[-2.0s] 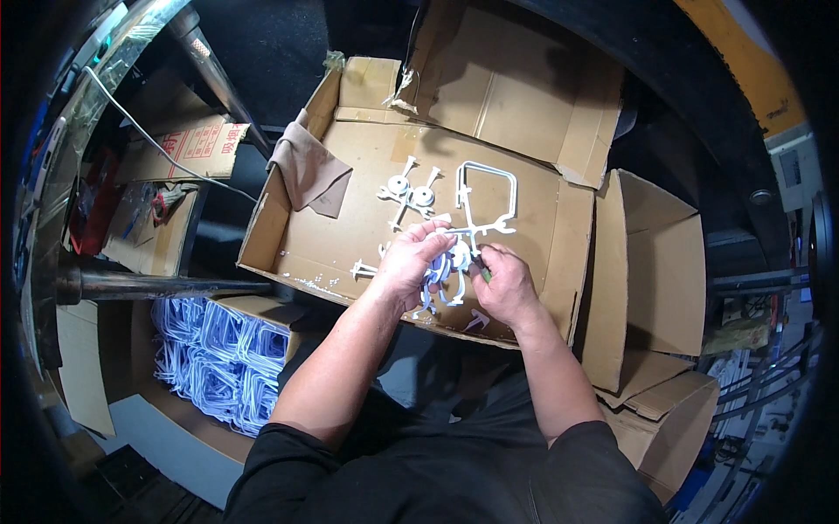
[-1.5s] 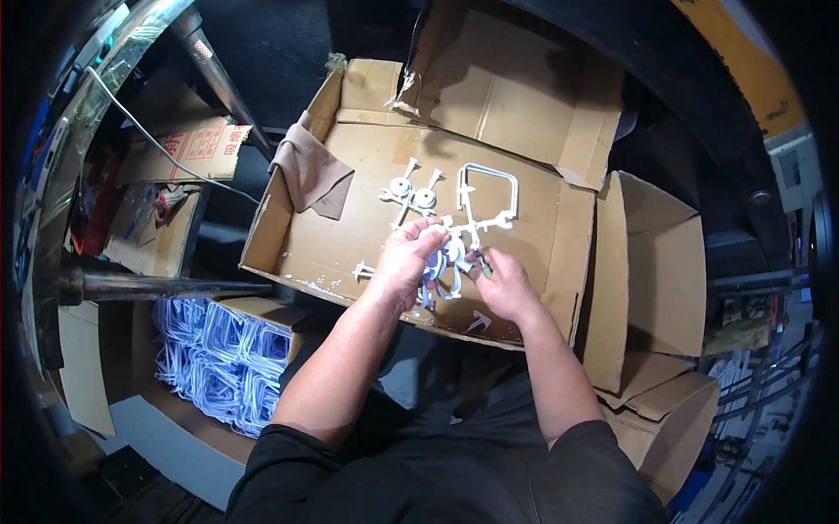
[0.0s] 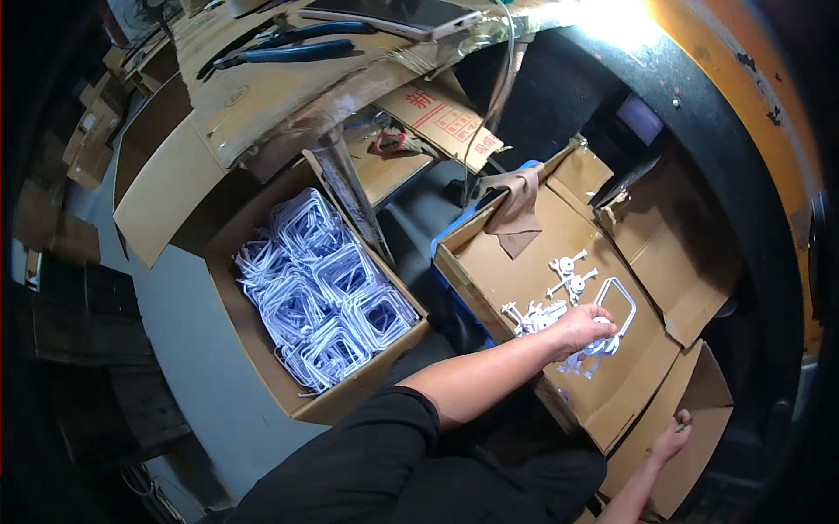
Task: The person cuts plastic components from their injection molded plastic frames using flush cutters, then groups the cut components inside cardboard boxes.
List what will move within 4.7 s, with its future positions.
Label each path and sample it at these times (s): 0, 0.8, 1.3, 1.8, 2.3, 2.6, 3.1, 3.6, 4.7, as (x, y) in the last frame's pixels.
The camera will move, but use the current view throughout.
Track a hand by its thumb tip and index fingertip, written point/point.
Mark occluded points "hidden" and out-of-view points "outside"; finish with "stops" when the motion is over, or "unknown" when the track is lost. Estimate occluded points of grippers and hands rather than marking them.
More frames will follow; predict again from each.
green-handled flush cutters: (682, 424) (608, 390) (611, 392) (615, 394) (618, 396) (618, 397) (613, 395) (613, 397) (605, 395)
bunch of white round stemmed parts: (593, 346) (474, 311) (191, 181) hidden hidden hidden hidden hidden hidden
single white round stemmed part: hidden hidden hidden (201, 147) hidden hidden hidden (261, 251) hidden
left hand: (614, 328)/(610, 322) (482, 268)/(495, 280) (159, 176)/(180, 165) (149, 170)/(164, 168) (265, 237)/(266, 233) (303, 269)/(297, 270) (305, 270)/(300, 272) (258, 250)/(256, 251) (216, 181)/(222, 179)
right hand: (672, 421)/(680, 412) (605, 393)/(608, 384) (601, 390)/(607, 382) (602, 395)/(609, 388) (612, 396)/(617, 388) (614, 401)/(618, 391) (609, 399)/(613, 390) (605, 396)/(613, 386) (600, 397)/(605, 387)

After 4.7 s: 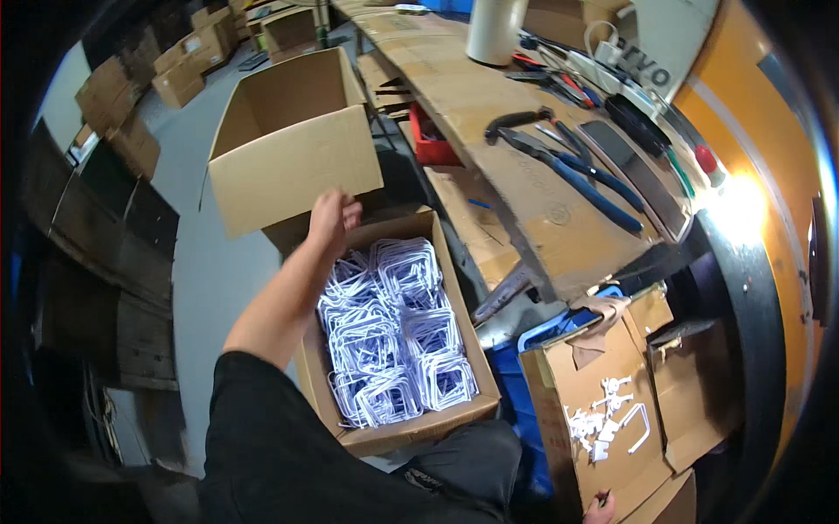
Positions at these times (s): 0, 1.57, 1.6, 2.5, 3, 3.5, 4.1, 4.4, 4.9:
green-handled flush cutters: (603, 498) (581, 500) (582, 493) (588, 489) stops
bunch of white block-shaped clips: (604, 440) (604, 440) (604, 440) (604, 440) (603, 433) (607, 458) (634, 432) (636, 423) (646, 409)
left hand: (352, 192)/(356, 193) (623, 391)/(622, 379) (624, 393)/(623, 381) (630, 391)/(629, 381) (629, 393)/(628, 383) (627, 395)/(626, 386) (645, 404)/(643, 420) (645, 400)/(643, 411) (641, 388)/(643, 397)
right hand: (597, 499)/(603, 492) (582, 488)/(590, 482) (584, 488)/(590, 481) (602, 450)/(622, 433) (592, 450)/(613, 425) (603, 456)/(612, 446) (629, 440)/(644, 415) (628, 432)/(646, 405) (651, 424)/(664, 395)

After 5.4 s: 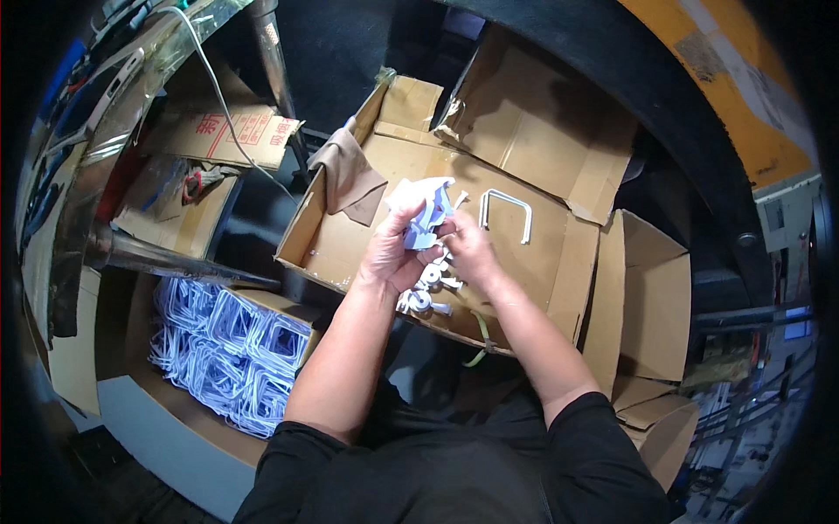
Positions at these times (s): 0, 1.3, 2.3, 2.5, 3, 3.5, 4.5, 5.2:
bunch of white block-shaped clips: (422, 214) (468, 232) (476, 256) (483, 272) (637, 319) hidden hidden hidden
single white block-shaped clip: hidden hidden (495, 263) (495, 263) (495, 263) (495, 263) (483, 275) (671, 418)
left hand: (417, 199)/(439, 195) (479, 256)/(460, 211) (456, 235)/(464, 221) (462, 235)/(472, 223) (441, 216)/(458, 213) (385, 199)/(409, 195) (379, 196)/(405, 192) (392, 201)/(413, 199)
right hand: (451, 234)/(448, 212) (490, 223)/(479, 212) (479, 242)/(477, 225) (488, 257)/(482, 243) (652, 318)/(645, 299) (658, 438)/(654, 439) (486, 285)/(486, 262) (665, 418)/(683, 408)

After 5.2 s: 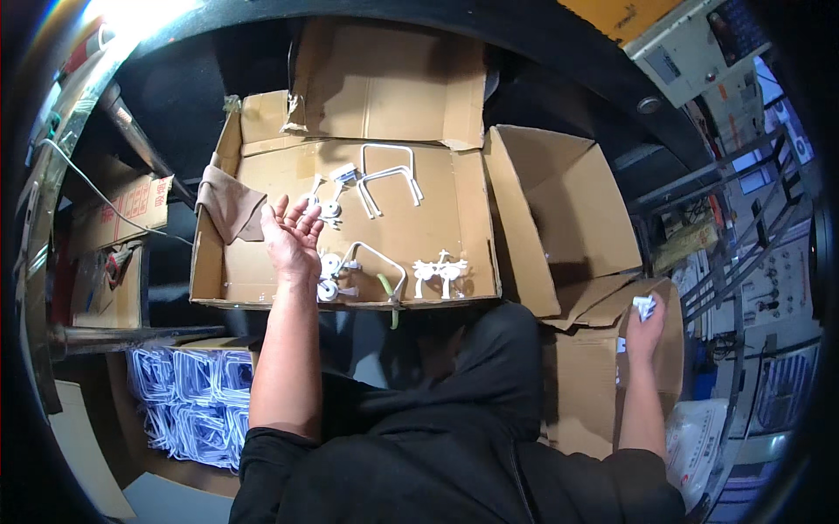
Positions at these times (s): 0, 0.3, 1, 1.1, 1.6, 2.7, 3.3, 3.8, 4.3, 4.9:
green-handled flush cutters: (393, 300) (393, 300) (393, 300) (393, 300) (393, 300) (388, 317) (428, 226) (411, 265) hidden hidden
white cross-shaped plastic runner frame: (443, 267) (443, 267) (428, 266) (432, 240) (386, 262) (367, 207) (393, 201) (383, 219) (397, 252) (398, 262)
pair of white round stemmed parts: (438, 274) (438, 274) (410, 261) (406, 259) (384, 248) (348, 204) (373, 194) (364, 209) (383, 233) (387, 243)
left hand: (265, 205)/(288, 196) (264, 205)/(287, 196) (307, 193)/(318, 188) (336, 194)/(334, 188) (360, 226)/(364, 236) (322, 197)/(334, 197) (340, 192)/(348, 192) (327, 202)/(336, 202) (348, 213)/(355, 221) (359, 216)/(365, 228)
right hand: (638, 309)/(654, 293) (638, 321)/(650, 304) (441, 265)/(431, 254) (437, 248)/(431, 239) (386, 234)/(379, 247) (399, 315)/(380, 290) (442, 199)/(410, 205) (401, 242)/(390, 242) (386, 269)/(384, 259) (381, 267)/(369, 256)

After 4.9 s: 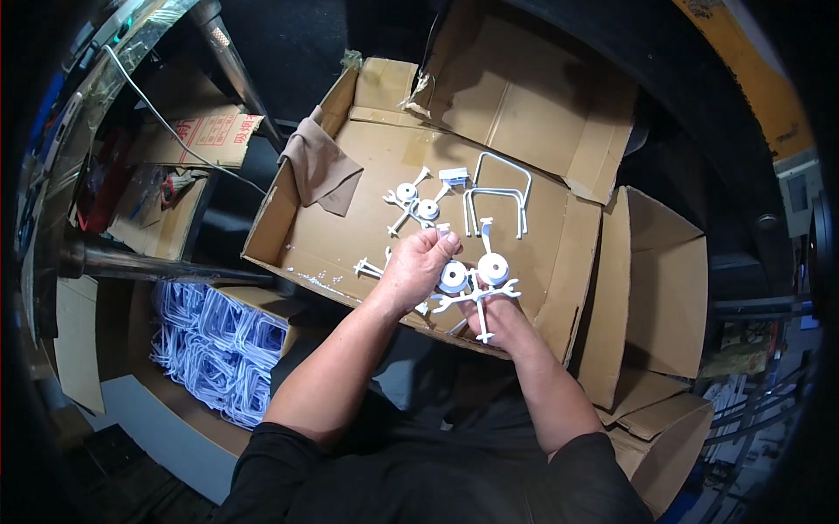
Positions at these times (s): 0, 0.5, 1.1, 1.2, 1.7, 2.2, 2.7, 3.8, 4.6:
green-handled flush cutters: hidden hidden hidden hidden hidden (473, 264) (475, 269) (504, 267) (388, 269)
white cross-shaped plastic runner frame: (477, 296) (471, 298) (462, 307) (464, 300) (479, 289) (481, 239) (486, 243) (528, 274) (528, 274)
pair of white round stemmed parts: (473, 272) (463, 275) (451, 280) (449, 278) (454, 276) (446, 249) (456, 258) (369, 218) hidden
left hand: (456, 236)/(456, 250) (456, 236)/(459, 231) (454, 240)/(461, 248) (450, 239)/(454, 249) (448, 239)/(452, 253) (460, 254)/(447, 259) (463, 276)/(450, 269) (337, 193)/(352, 207) (365, 233)/(348, 201)
right hand: (456, 293)/(448, 276) (453, 304)/(451, 298) (447, 308)/(442, 296) (446, 303)/(439, 290) (454, 302)/(450, 293) (466, 276)/(471, 266) (460, 278)/(468, 265) (495, 249)/(488, 254) (394, 279)/(392, 270)

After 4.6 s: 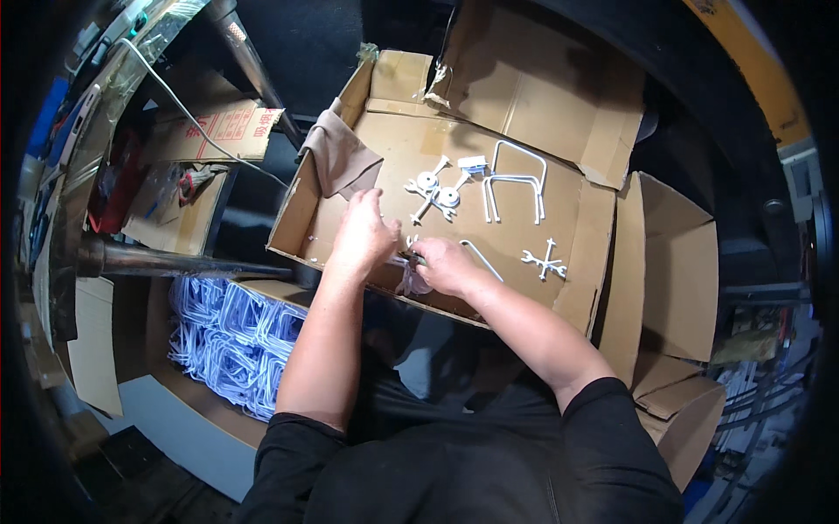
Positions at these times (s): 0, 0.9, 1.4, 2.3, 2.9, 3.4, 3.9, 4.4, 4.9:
green-handled flush cutters: (413, 257) (489, 247) (535, 241) (473, 263) (473, 264) (482, 269) (478, 259) (476, 259) (468, 254)
bunch of white molded frames with round parts: (410, 271) (501, 238) (469, 200) (476, 219) (481, 228) (476, 225) (475, 219) (482, 222) (473, 220)
left hand: (390, 222)/(372, 191) (505, 270)/(492, 232) (434, 205)/(435, 195) (439, 201)/(440, 202) (446, 207)/(443, 213) (442, 208)/(449, 220) (436, 207)/(441, 216) (444, 209)/(445, 214) (435, 205)/(444, 221)
right hand: (418, 267)/(416, 258) (525, 239)/(522, 235) (534, 228)/(527, 214) (464, 275)/(462, 248) (461, 273)/(461, 250) (471, 276)/(463, 263) (467, 269)/(466, 242) (464, 270)/(462, 241) (473, 269)/(469, 253)

